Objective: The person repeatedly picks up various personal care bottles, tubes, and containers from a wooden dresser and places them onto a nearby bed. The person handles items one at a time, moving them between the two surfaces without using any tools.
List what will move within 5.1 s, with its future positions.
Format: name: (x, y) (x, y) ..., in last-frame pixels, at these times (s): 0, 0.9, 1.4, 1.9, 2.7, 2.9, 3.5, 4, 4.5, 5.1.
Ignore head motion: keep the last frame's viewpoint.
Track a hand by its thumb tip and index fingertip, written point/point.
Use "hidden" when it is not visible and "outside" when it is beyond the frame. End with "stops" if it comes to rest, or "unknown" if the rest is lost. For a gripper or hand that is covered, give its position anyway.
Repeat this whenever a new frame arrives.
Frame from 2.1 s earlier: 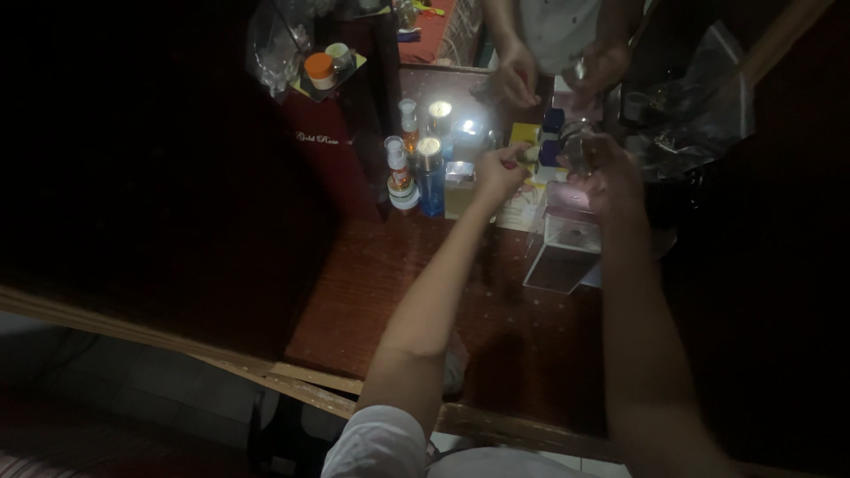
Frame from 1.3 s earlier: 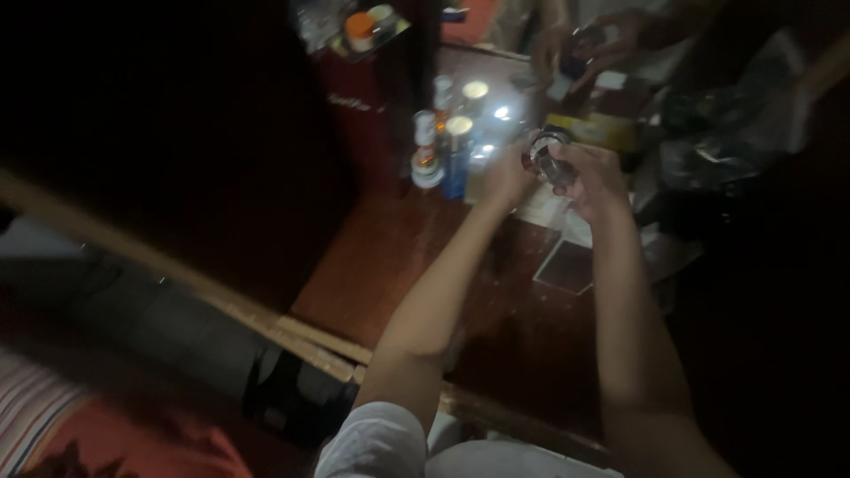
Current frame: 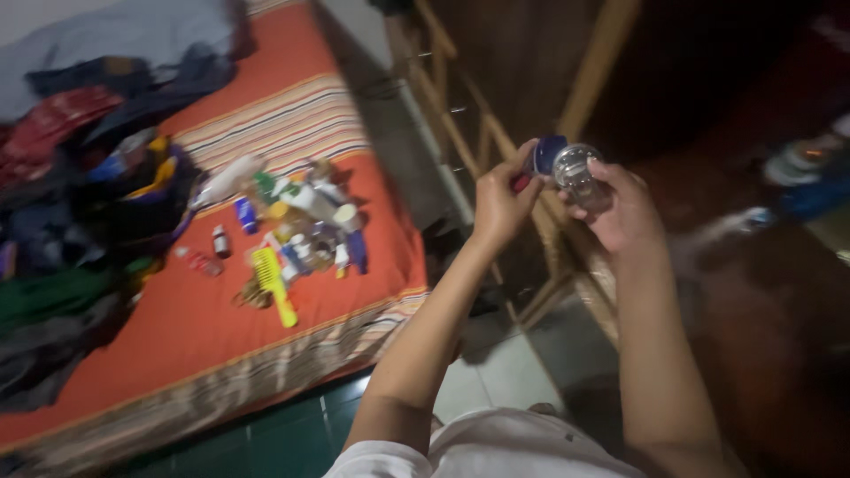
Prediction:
round clear glass perfume bottle: (582, 178) (333, 242) (284, 269) (254, 282) (243, 271) (243, 274) (255, 263) stops
small bottle with dark blue cap: (549, 157) (315, 238) (270, 267) (257, 265) (238, 263) (232, 261) stops
small dark red bottle: (522, 182) (305, 266) (269, 292) (256, 301) (238, 278) (234, 277) (236, 278) (233, 283) (229, 283) (223, 284)
left hand: (543, 179)/(532, 139) (330, 254)/(309, 235) (288, 280)/(275, 270) (269, 293)/(260, 286) (252, 277)/(241, 270) (246, 275)/(235, 268) (253, 288)/(237, 271) (262, 289)/(233, 275) (260, 286)/(228, 277) (244, 204)/(239, 195)
right hand: (598, 166)/(576, 163) (340, 232)/(340, 234) (284, 260)/(284, 264) (251, 276)/(253, 278) (248, 280)/(241, 265) (257, 279)/(240, 267) (269, 264)/(254, 256) (263, 270)/(249, 253) (273, 246)/(269, 232) (274, 191)/(266, 184)

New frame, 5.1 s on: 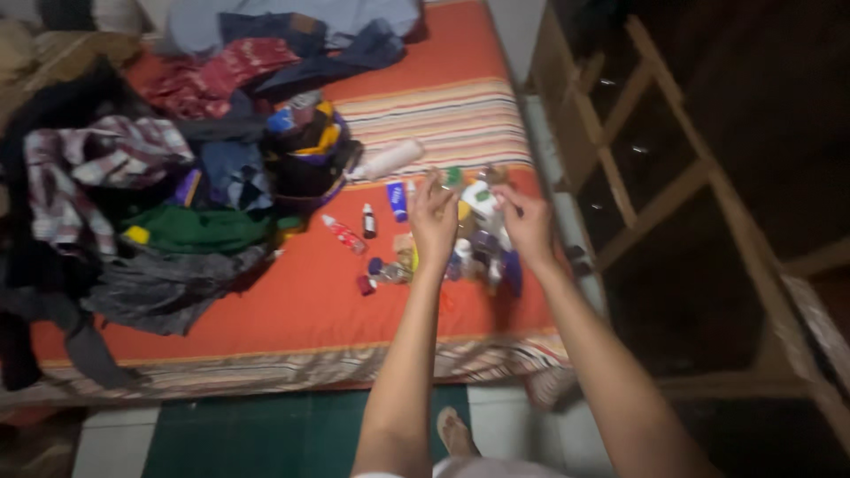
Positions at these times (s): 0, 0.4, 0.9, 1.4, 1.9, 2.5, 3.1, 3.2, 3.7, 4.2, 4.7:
left hand: (456, 200)/(451, 189) (591, 188)/(587, 179) outside outside outside outside outside outside outside outside outside
right hand: (502, 199)/(495, 188) (614, 195)/(607, 182) outside outside outside outside outside outside outside outside outside

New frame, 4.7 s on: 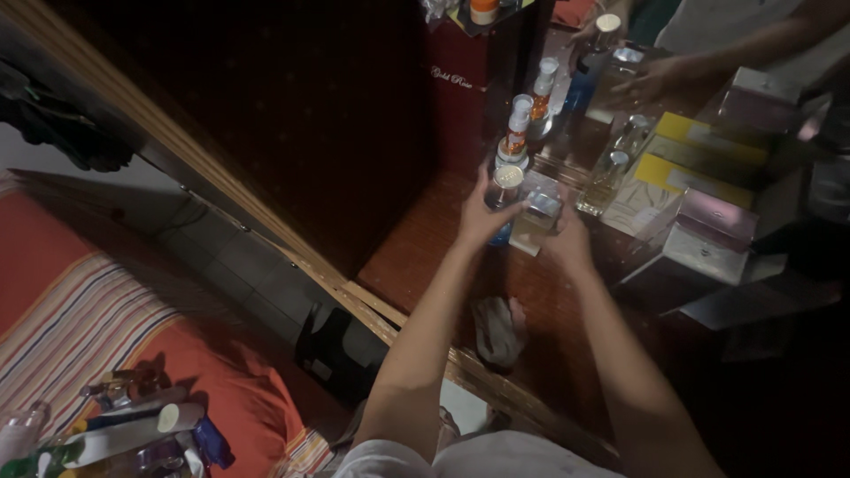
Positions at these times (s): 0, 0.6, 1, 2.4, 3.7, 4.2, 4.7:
tall blue bottle with gold cap: (503, 202) (491, 203) (431, 180) (98, 423) outside outside outside
square amber perfume bottle with silver cap: (535, 222) (523, 222) (497, 199) (224, 360) outside outside outside
left hand: (529, 209)/(487, 157) (500, 235)/(480, 197) (452, 217)/(409, 166) (132, 477)/(23, 440) outside outside outside
right hand: (526, 239)/(556, 186) (515, 249)/(521, 229) (482, 223)/(488, 205) (237, 384)/(237, 350) outside outside outside

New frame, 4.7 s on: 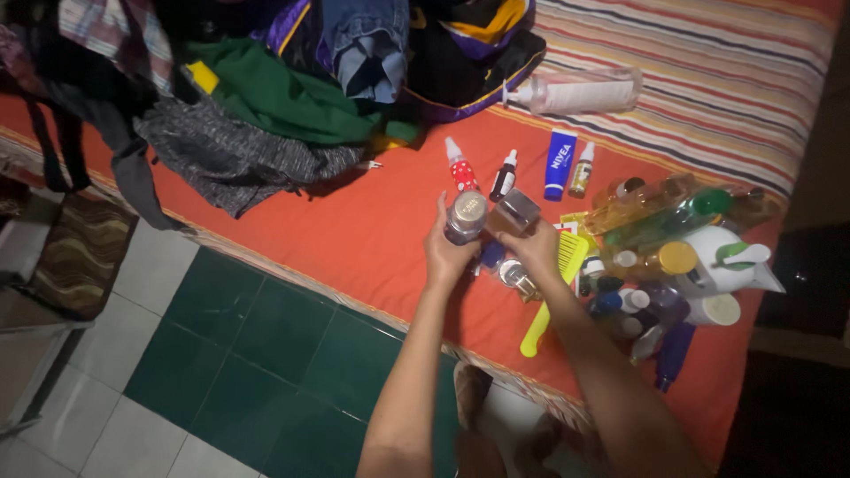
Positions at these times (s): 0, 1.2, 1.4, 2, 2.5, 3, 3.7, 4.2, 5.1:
tall blue bottle with gold cap: (465, 219) (465, 214) (467, 214) (478, 271) stops
square amber perfume bottle with silver cap: (511, 218) (504, 214) (505, 215) (511, 269) stops
left hand: (482, 241)/(443, 191) (494, 232)/(435, 174) (499, 233)/(438, 172) (525, 235)/(464, 174) (618, 241)/(613, 188) outside outside outside outside
right hand: (499, 234)/(509, 217) (489, 233)/(512, 178) (492, 233)/(517, 178) (532, 225)/(563, 181) (692, 247)/(682, 220) outside outside outside outside

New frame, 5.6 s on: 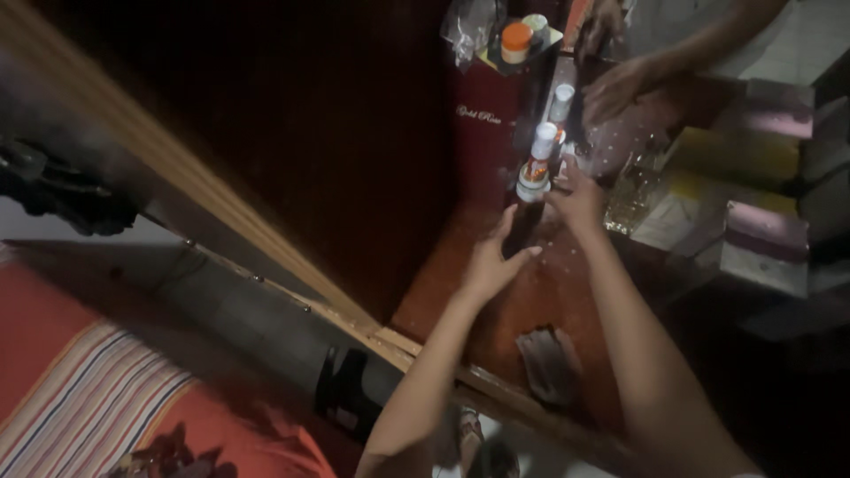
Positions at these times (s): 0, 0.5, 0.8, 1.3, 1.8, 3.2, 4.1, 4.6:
orange-label spray bottle with white cap: (541, 153) (548, 153) (550, 156) (535, 179) (516, 195) (264, 369) outside outside
small round jar with green-patterned lid: (534, 181) (538, 181) (539, 182) (535, 203) (531, 227) (355, 343) outside outside
left hand: (537, 251)/(511, 202) (540, 230)/(515, 182) (547, 217)/(518, 171) (544, 194)/(524, 158) (528, 209)/(509, 176) (297, 374)/(251, 333) outside outside
right hand: (541, 197)/(568, 153) (536, 175)/(549, 153) (534, 181)/(548, 160) (533, 196)/(531, 182) (517, 224)/(534, 196) (333, 361)/(338, 308) outside outside

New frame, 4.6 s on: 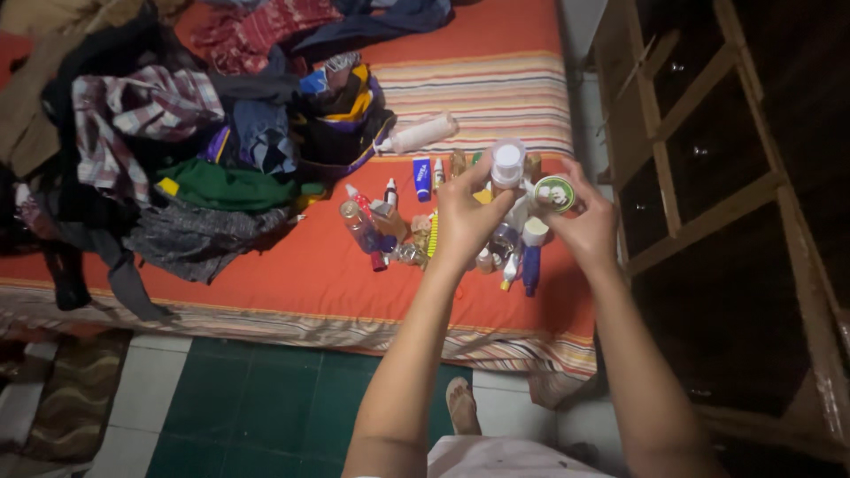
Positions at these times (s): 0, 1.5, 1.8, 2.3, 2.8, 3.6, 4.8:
orange-label spray bottle with white cap: (506, 170) (502, 188) (496, 187) (470, 179) (423, 179) (402, 203) (396, 195)
small round jar with green-patterned lid: (554, 194) (538, 190) (532, 181) stops
left hand: (516, 188)/(503, 147) (514, 209)/(506, 185) (508, 206)/(500, 185) (481, 202)/(475, 177) (435, 218)/(412, 193) (436, 244)/(417, 222) (462, 172)/(448, 145)
right hand: (534, 207)/(561, 163) (527, 201)/(547, 168) (525, 194)/(549, 162) (473, 204)/(475, 174) (429, 188)/(425, 172) (408, 211)/(402, 197) (464, 158)/(465, 145)

